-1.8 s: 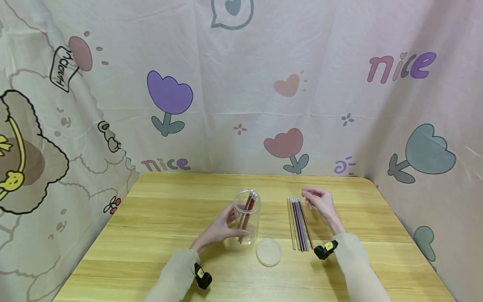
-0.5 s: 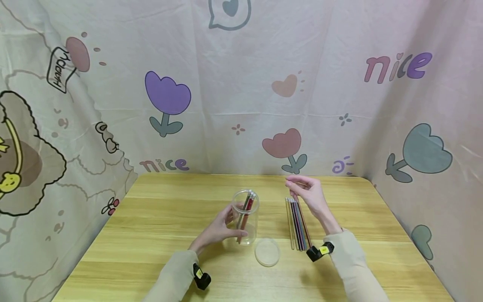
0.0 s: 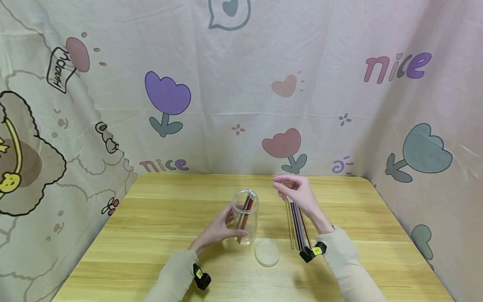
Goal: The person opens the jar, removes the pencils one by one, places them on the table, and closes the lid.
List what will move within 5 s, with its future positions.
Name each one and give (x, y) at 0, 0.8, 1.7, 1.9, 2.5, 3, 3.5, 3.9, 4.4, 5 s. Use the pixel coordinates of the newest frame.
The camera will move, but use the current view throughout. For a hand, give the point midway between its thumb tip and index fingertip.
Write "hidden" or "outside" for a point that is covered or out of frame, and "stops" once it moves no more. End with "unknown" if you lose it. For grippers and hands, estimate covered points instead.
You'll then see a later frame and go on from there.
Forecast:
teal pencil: (244, 212) (244, 212) (244, 212) (244, 212) (243, 213) (244, 213) (243, 213) (244, 211) (247, 206) (252, 198)
right hand: (271, 185) (251, 189) (244, 193) (244, 193) (244, 195) (242, 197) (243, 197) (245, 195) (251, 188) (264, 176)

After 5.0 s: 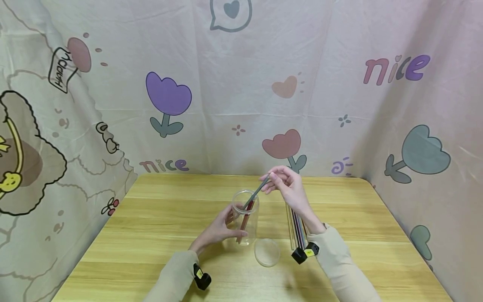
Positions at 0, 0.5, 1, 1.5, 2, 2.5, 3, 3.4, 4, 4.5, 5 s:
teal pencil: (252, 198) (259, 191) (267, 192) (272, 188) (283, 182) (310, 198) (316, 213) (319, 219) (312, 221) (309, 221) (306, 223)
right hand: (265, 176) (275, 172) (289, 168) (296, 167) (309, 165) (325, 172) (321, 183) (314, 189) (305, 192) (299, 196) (299, 199)

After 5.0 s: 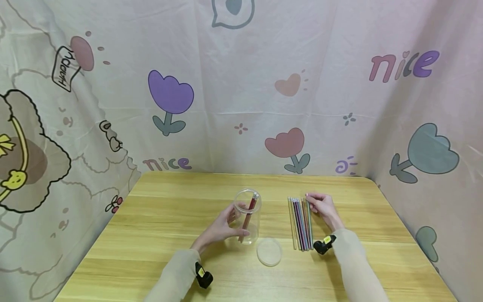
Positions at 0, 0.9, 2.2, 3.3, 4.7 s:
right hand: (302, 198) (304, 200) (300, 202) (304, 199) (287, 183)

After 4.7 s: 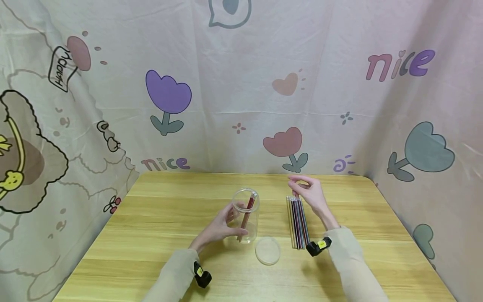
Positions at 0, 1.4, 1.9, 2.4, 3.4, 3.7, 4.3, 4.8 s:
right hand: (285, 182) (259, 190) (256, 192) (254, 195) (247, 199) (247, 199) (246, 198) (250, 191)

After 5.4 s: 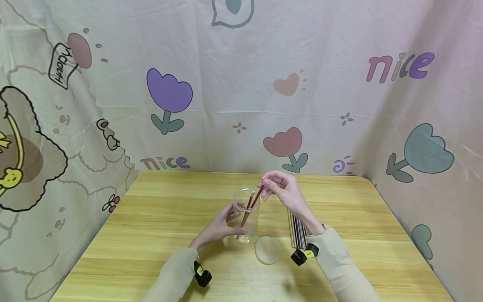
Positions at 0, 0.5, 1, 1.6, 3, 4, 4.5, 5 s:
red pencil: (253, 206) (254, 203) (260, 197) (266, 191) (307, 201) (320, 221) (312, 222) (309, 222)
right hand: (257, 183) (265, 179) (275, 175) (289, 172) (331, 182) (316, 190) (309, 195) (305, 197)

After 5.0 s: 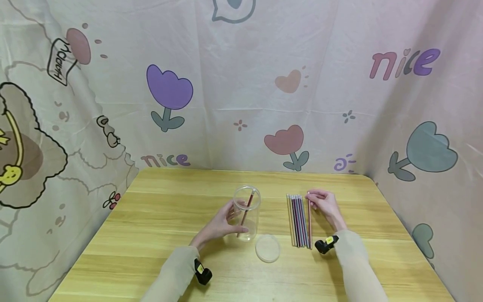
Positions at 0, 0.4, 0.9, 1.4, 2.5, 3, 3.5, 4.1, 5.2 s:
right hand: (306, 196) (302, 197) (301, 197) (301, 197) (301, 198) (303, 197) (302, 191) (291, 183) (252, 187)

